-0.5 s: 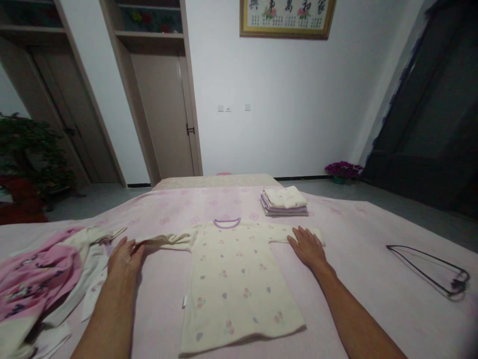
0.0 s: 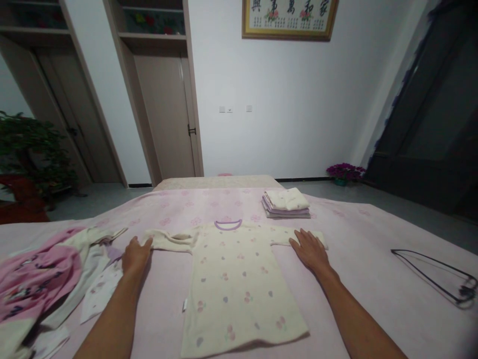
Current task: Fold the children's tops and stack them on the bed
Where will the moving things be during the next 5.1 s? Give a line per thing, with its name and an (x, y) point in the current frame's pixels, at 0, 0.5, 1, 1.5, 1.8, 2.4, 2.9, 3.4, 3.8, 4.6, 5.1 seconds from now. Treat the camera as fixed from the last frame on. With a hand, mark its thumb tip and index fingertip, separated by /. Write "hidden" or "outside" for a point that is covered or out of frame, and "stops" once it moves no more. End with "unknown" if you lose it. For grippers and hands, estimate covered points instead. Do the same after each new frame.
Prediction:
cream patterned long-sleeve top with purple collar: (235, 276) (234, 276) (234, 275) (234, 276) (234, 276) (232, 272) (233, 264) stops
left hand: (151, 238)/(137, 237) (133, 245)/(130, 249) (177, 244)/(182, 239) (166, 244)/(164, 237) (163, 245)/(165, 236) (195, 228)/(193, 230) (215, 232)/(216, 223) (224, 309)/(236, 280) outside/(231, 343) (136, 270)/(142, 261) (163, 261)/(165, 258)
right hand: (293, 241)/(297, 233) (293, 241)/(296, 233) (293, 240)/(296, 233) (293, 240)/(296, 232) (294, 239)/(296, 234) (254, 224)/(256, 224) (243, 226)/(243, 217) (242, 274)/(235, 254) (251, 353)/(230, 307) (237, 295)/(228, 274) (237, 295)/(228, 274)

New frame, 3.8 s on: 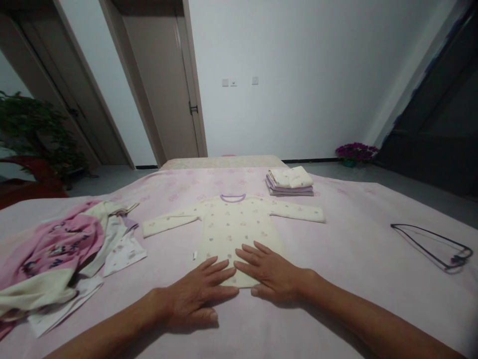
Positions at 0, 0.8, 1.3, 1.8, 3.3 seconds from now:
left hand: (215, 320)/(236, 291) (152, 237)/(156, 230) (174, 231)/(176, 228) (174, 220)/(174, 225) (204, 214)/(205, 206)
right hand: (252, 298)/(235, 266) (241, 257)/(233, 242) (241, 257)/(233, 241) unknown

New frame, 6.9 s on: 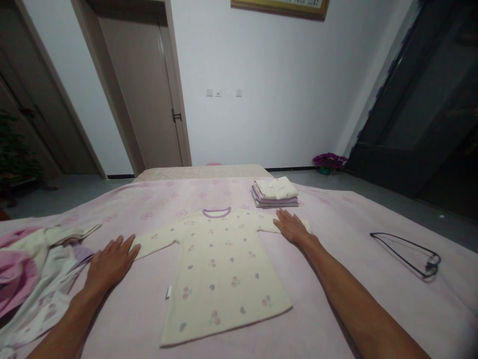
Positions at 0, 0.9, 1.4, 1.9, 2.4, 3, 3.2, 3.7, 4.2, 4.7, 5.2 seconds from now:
left hand: (135, 248)/(133, 237) (164, 235)/(167, 225) (212, 221)/(204, 211) (214, 236)/(208, 224) (204, 275)/(205, 253) (215, 336)/(218, 326) (217, 326)/(219, 325) (216, 317)/(216, 317) (210, 310)/(212, 312) (208, 238)/(212, 236) (213, 217)/(214, 216)
right hand: (275, 221)/(278, 212) (247, 223)/(250, 212) (232, 237)/(238, 222) (231, 240)/(236, 224) (240, 277)/(235, 255) (246, 327)/(237, 311) (245, 327)/(236, 310) (243, 297)/(233, 292) (236, 325)/(245, 331) (234, 321)/(235, 327) (234, 325)/(233, 332)

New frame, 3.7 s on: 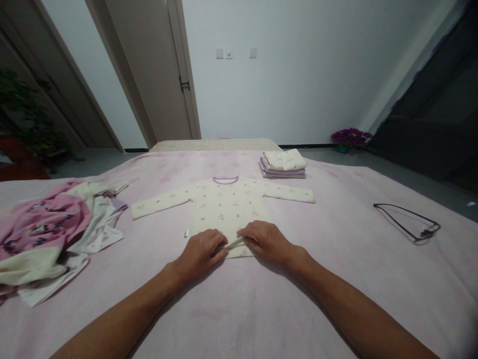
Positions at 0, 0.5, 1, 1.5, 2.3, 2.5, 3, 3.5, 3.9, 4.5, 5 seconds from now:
left hand: (224, 249)/(225, 249) (220, 244)/(222, 246) (218, 198)/(222, 197) (223, 182)/(224, 182) (236, 215)/(237, 206) (230, 246)/(236, 224) (228, 249)/(234, 226) (227, 249)/(232, 227) (225, 244)/(232, 226) stops
right hand: (246, 238)/(239, 236) (240, 255)/(247, 259) (239, 253)/(239, 257) (238, 255)/(237, 259) (240, 258)/(242, 262) (242, 258)/(244, 261) (249, 256)/(242, 260) (262, 249)/(244, 250) (264, 243)/(254, 247) (251, 218)/(246, 217) (234, 209)/(236, 197)

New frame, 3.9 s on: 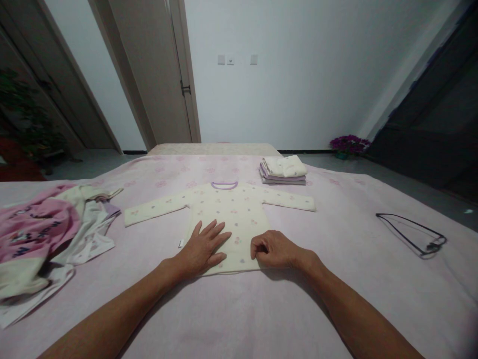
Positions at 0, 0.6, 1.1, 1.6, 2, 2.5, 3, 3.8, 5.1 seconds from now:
left hand: (221, 255)/(230, 235) (222, 255)/(230, 235) (221, 253)/(229, 235) (220, 200)/(216, 190) (213, 194)/(210, 187) (247, 196)/(248, 188) (239, 198)/(237, 188) (203, 216)/(198, 204) (133, 207)/(130, 210)
right hand: (263, 256)/(253, 259) (250, 228)/(244, 226) (232, 217)/(234, 204) (234, 216)/(234, 205) (234, 216)/(235, 204) (244, 214)/(239, 216) (241, 212)/(244, 201) stops

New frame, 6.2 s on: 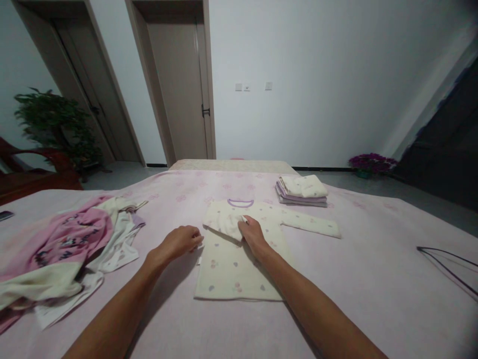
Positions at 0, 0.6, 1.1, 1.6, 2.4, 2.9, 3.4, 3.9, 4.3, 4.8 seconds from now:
left hand: (203, 239)/(199, 247) (210, 253)/(210, 252) (231, 251)/(232, 255) (220, 210)/(222, 204) (224, 207)/(226, 206) (225, 207)/(226, 206) (223, 207)/(226, 203) (212, 204)/(216, 197) (228, 213)/(230, 207) (224, 212)/(226, 208)
right hand: (239, 224)/(236, 224) (265, 207)/(264, 207) (262, 205)/(260, 204) (232, 252)/(225, 250) (233, 252)/(229, 251) (226, 261)/(231, 261) (225, 266)/(230, 266) (228, 253)/(230, 259) (227, 261)/(226, 263) (230, 252)/(229, 256)

